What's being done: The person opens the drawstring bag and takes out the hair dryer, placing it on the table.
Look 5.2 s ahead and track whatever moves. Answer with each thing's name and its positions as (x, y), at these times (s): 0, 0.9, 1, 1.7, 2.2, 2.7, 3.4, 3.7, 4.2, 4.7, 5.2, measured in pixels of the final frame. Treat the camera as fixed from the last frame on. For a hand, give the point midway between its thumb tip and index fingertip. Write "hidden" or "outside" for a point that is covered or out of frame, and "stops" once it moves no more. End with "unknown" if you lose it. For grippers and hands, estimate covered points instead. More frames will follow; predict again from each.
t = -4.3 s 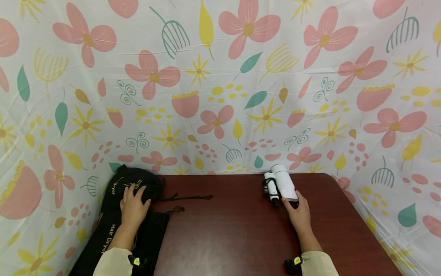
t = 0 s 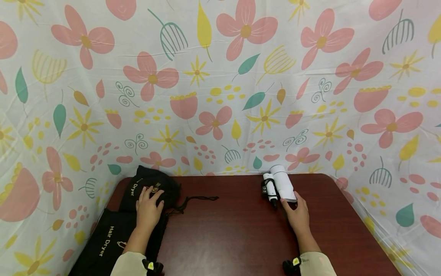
black drawstring hair dryer bag: (150, 189) hidden hidden (162, 191) (166, 192) (170, 193) (177, 196) (181, 196) (186, 198) (191, 199) (194, 201)

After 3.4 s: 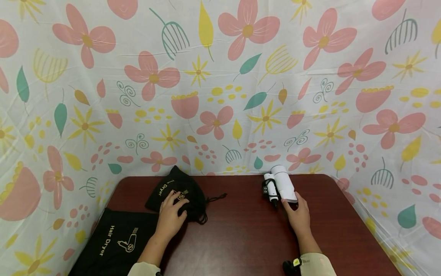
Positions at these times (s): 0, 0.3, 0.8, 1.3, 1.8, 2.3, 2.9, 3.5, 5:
black drawstring hair dryer bag: (178, 195) (182, 196) (187, 198) (192, 199) stops
left hand: (195, 206) (197, 209) (201, 212) (203, 214) (205, 216) (203, 213) (204, 226) (205, 230) (208, 230)

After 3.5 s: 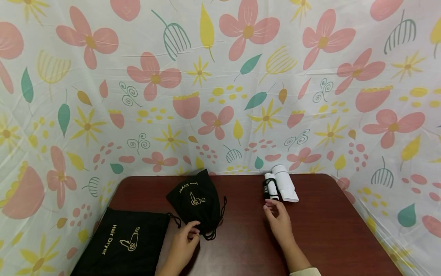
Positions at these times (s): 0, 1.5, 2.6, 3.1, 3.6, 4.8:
right hand: (273, 203) (225, 221) (222, 224) (220, 226) (221, 225) (224, 224)

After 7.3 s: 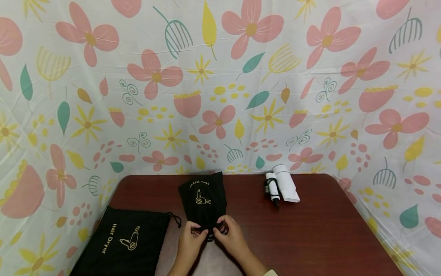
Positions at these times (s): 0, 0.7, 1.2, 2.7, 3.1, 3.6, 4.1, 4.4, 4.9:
left hand: (211, 229) (210, 228) (208, 228) (203, 227) (202, 227) (202, 226) (201, 225) stops
right hand: (223, 226) (225, 225) (226, 224) (231, 220) (232, 219) (231, 221) (232, 219) (234, 219) (235, 217)

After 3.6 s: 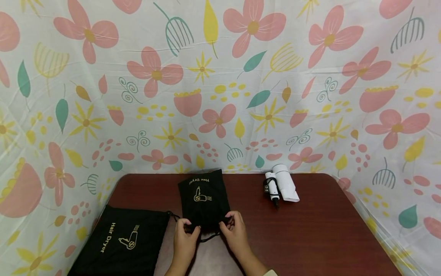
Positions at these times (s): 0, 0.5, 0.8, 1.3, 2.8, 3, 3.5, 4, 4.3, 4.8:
left hand: (202, 225) (201, 224) (200, 224) (199, 222) (197, 223) (196, 223) (193, 223) (193, 223) (195, 223) (200, 220)
right hand: (231, 220) (232, 219) (233, 218) (235, 217) (238, 215) (239, 214) (241, 214) (242, 213) (240, 213) (239, 214)

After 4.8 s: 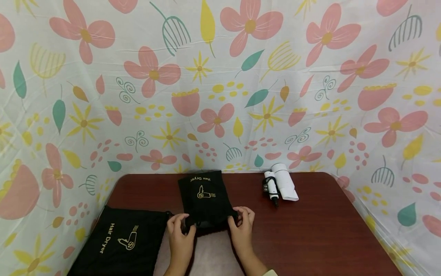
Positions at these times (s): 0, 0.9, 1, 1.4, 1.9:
left hand: (199, 220) (205, 219) (205, 219) (208, 219) (212, 221)
right hand: (238, 213) (237, 218) (234, 221) (223, 226) (224, 225)

